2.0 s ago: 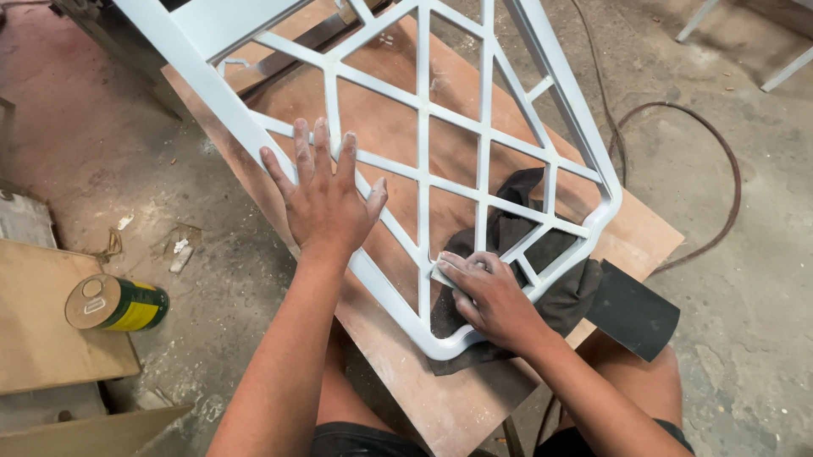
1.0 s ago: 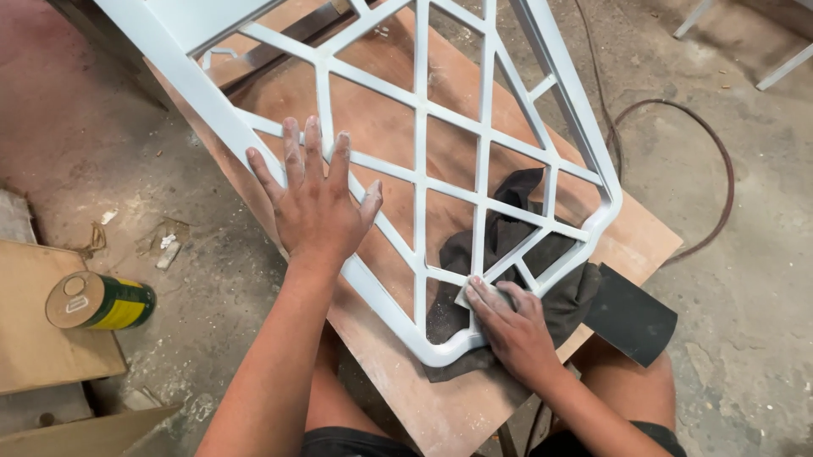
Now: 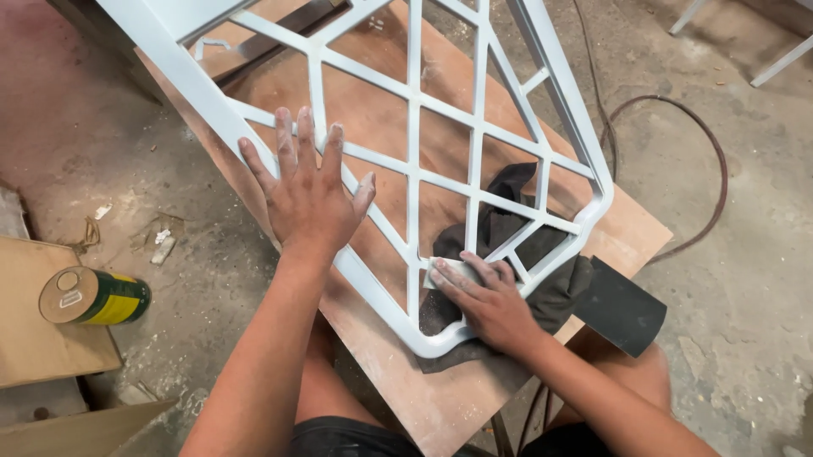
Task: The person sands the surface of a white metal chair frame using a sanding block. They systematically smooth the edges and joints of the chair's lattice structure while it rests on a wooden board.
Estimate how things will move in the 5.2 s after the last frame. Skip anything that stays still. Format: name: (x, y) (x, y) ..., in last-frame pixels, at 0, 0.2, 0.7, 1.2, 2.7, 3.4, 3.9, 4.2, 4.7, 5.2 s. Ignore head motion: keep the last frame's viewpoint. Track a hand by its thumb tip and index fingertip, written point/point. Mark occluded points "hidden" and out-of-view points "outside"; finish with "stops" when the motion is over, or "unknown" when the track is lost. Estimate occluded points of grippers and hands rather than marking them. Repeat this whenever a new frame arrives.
small gray sanding block: (438, 272) (466, 287) (438, 271) (444, 276) (469, 273) (457, 272) (470, 275) (460, 274) (442, 263) (453, 275)
right hand: (472, 302)/(435, 274) (494, 306)/(464, 283) (466, 289)/(432, 273) (481, 297)/(441, 274) (457, 282)/(497, 279) (439, 280)/(483, 280) (455, 283)/(494, 287) (446, 287)/(489, 277) (427, 278)/(457, 275) (438, 281)/(477, 288)

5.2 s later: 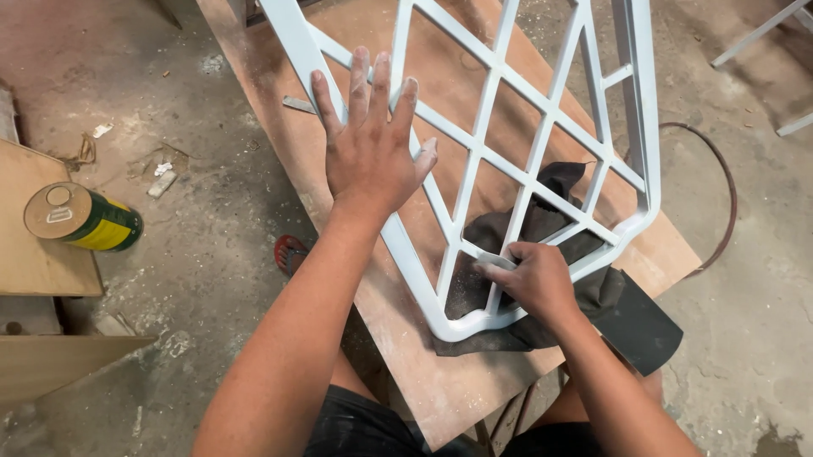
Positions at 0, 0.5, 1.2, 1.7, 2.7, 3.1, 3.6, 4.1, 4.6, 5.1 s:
small gray sanding block: (494, 263) (475, 254) (475, 250) (507, 258) (493, 294) (489, 301) (498, 302) (497, 296) (511, 312) (508, 310)
right hand: (476, 266)/(518, 280) (473, 263)/(497, 268) (464, 263)/(499, 261) (495, 272)/(535, 260) (479, 296)/(492, 309) (485, 310)/(511, 310) (495, 310)/(524, 317) (487, 299)/(513, 319) (495, 283)/(508, 313) (495, 276)/(517, 303)

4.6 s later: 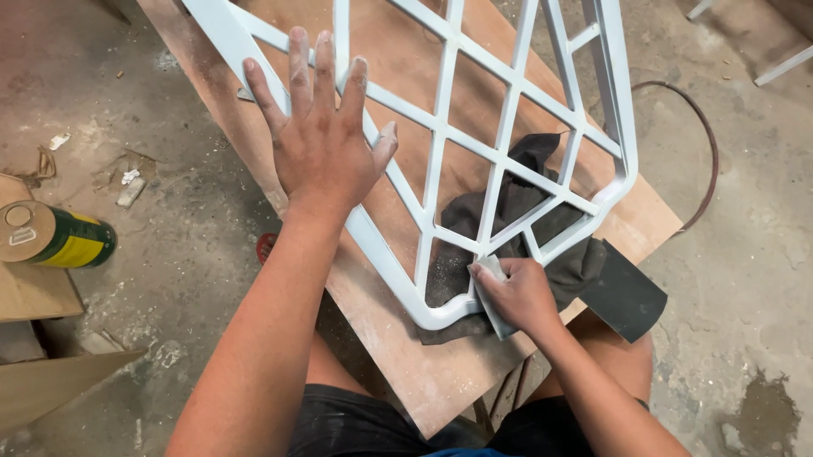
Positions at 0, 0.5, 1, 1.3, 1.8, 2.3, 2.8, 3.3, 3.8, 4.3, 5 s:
small gray sanding block: (493, 294) (490, 292) (486, 296) (487, 295) (495, 293) (500, 294) (608, 393) (558, 389) (470, 368) (389, 377) (423, 378)
black sandpaper sheet: (624, 291) (624, 291) (624, 291) (624, 291) (624, 291) (624, 291) (624, 291) (624, 291) (624, 294) (563, 208) (444, 180)
left hand: (391, 129)/(359, 62) (389, 127)/(359, 61) (391, 128)/(358, 62) (391, 129)/(358, 64) (391, 130)/(359, 65) (391, 130)/(358, 67) (455, 215)/(444, 124) (526, 323)/(518, 270) (468, 368)/(473, 343) (421, 383)/(399, 368) (453, 388)/(421, 371)
right hand: (474, 266)/(490, 296) (475, 259)/(498, 284) (472, 261)/(505, 280) (472, 259)/(502, 278) (472, 259)/(480, 275) (473, 262)/(483, 279) (590, 358)/(599, 369) (572, 366)/(571, 374) (660, 315)/(684, 294) (603, 236)/(638, 178) (473, 218)/(466, 180)

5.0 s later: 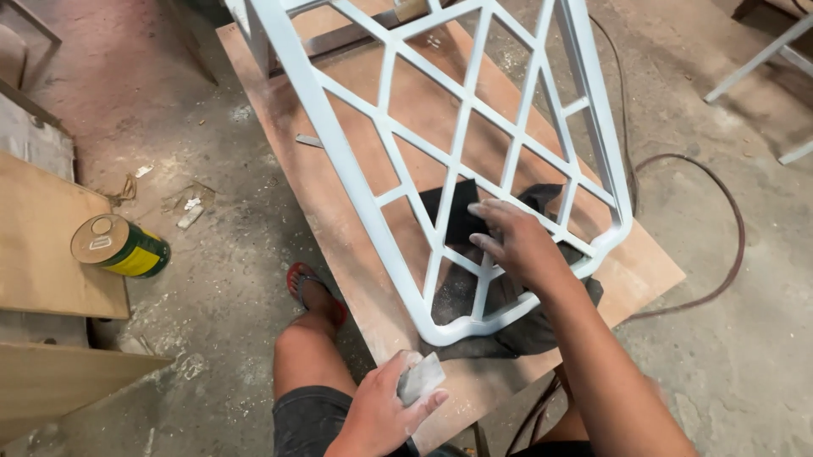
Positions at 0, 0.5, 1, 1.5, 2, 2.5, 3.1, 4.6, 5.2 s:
small gray sanding block: (420, 378) (483, 302) (484, 311) (486, 309) (489, 308) (492, 307) hidden (488, 310) hidden
left hand: (446, 387)/(420, 375) (476, 315)/(469, 299) (480, 309)/(479, 302) (478, 315)/(474, 309) (467, 306)/(464, 307) (488, 310)/(484, 301) (488, 309)/(485, 306) (480, 310)/(474, 305) (472, 335)/(475, 327)
right hand: (474, 240)/(470, 210) (571, 236)/(608, 222) (564, 232)/(581, 232) stops

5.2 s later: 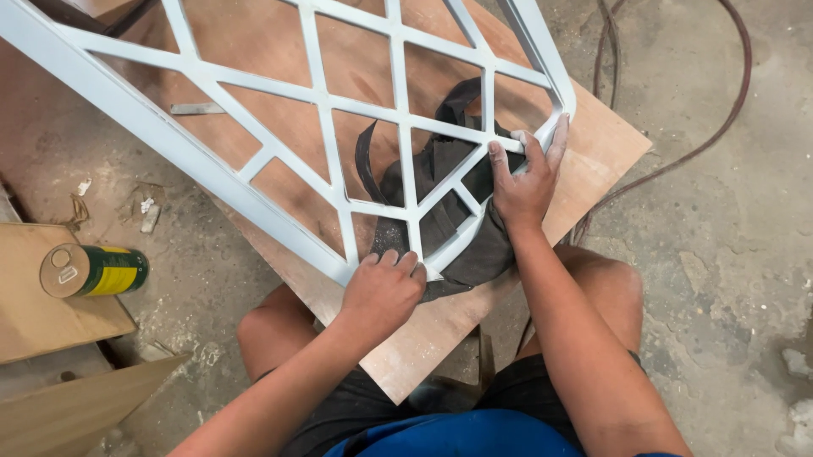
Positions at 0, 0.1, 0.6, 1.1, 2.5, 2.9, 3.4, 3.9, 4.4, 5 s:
white metal lattice chair frame: (307, 5) (307, 7) (304, 4) (302, 4) (301, 4) (290, 6) (283, 6) (285, 15) (287, 8) (291, 6)
small gray sanding block: hidden hidden hidden hidden (359, 349) (377, 361) (373, 284) (365, 301) (368, 281) (373, 284)
left hand: (413, 284)/(416, 273) (414, 284)/(420, 273) (410, 267)/(421, 260) (421, 266)/(422, 273) (357, 357)/(359, 356) (381, 351)/(373, 356) (228, 194)/(230, 191) (245, 197)/(247, 202) (248, 196)/(253, 201) (254, 193)/(252, 196)
right hand: (490, 141)/(513, 131) (491, 140)/(513, 132) (491, 141)/(512, 132) (490, 141)/(513, 132) (498, 152)/(519, 132) (383, 395)/(392, 368) (359, 295)/(367, 273) (359, 315)/(376, 314) (365, 286)/(370, 292) (376, 306)/(387, 295)

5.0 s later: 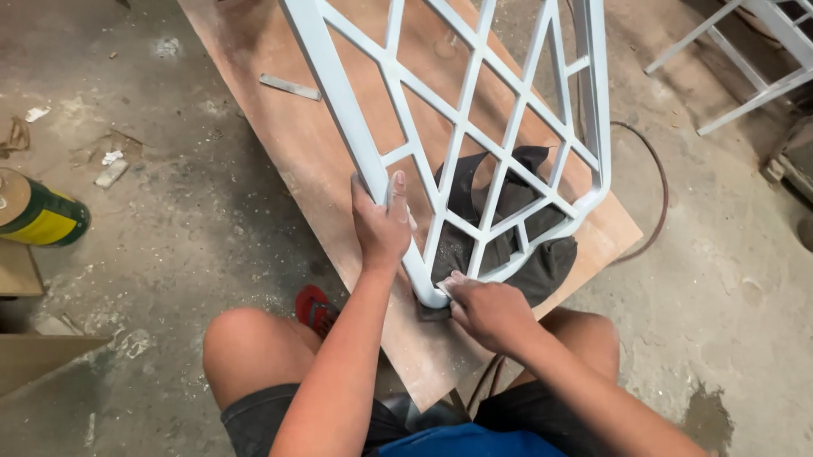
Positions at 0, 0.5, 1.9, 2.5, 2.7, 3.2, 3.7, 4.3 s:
small gray sanding block: (448, 286) (445, 287) (449, 279) (443, 275) (451, 277) (512, 277) (452, 280) (450, 287)
right hand: (453, 304)/(454, 299) (450, 301)/(448, 292) (460, 287)/(448, 281) (453, 280)/(447, 272) (455, 284)/(447, 280) (515, 265)/(501, 260) (473, 291)/(457, 280) (466, 305)/(453, 296)

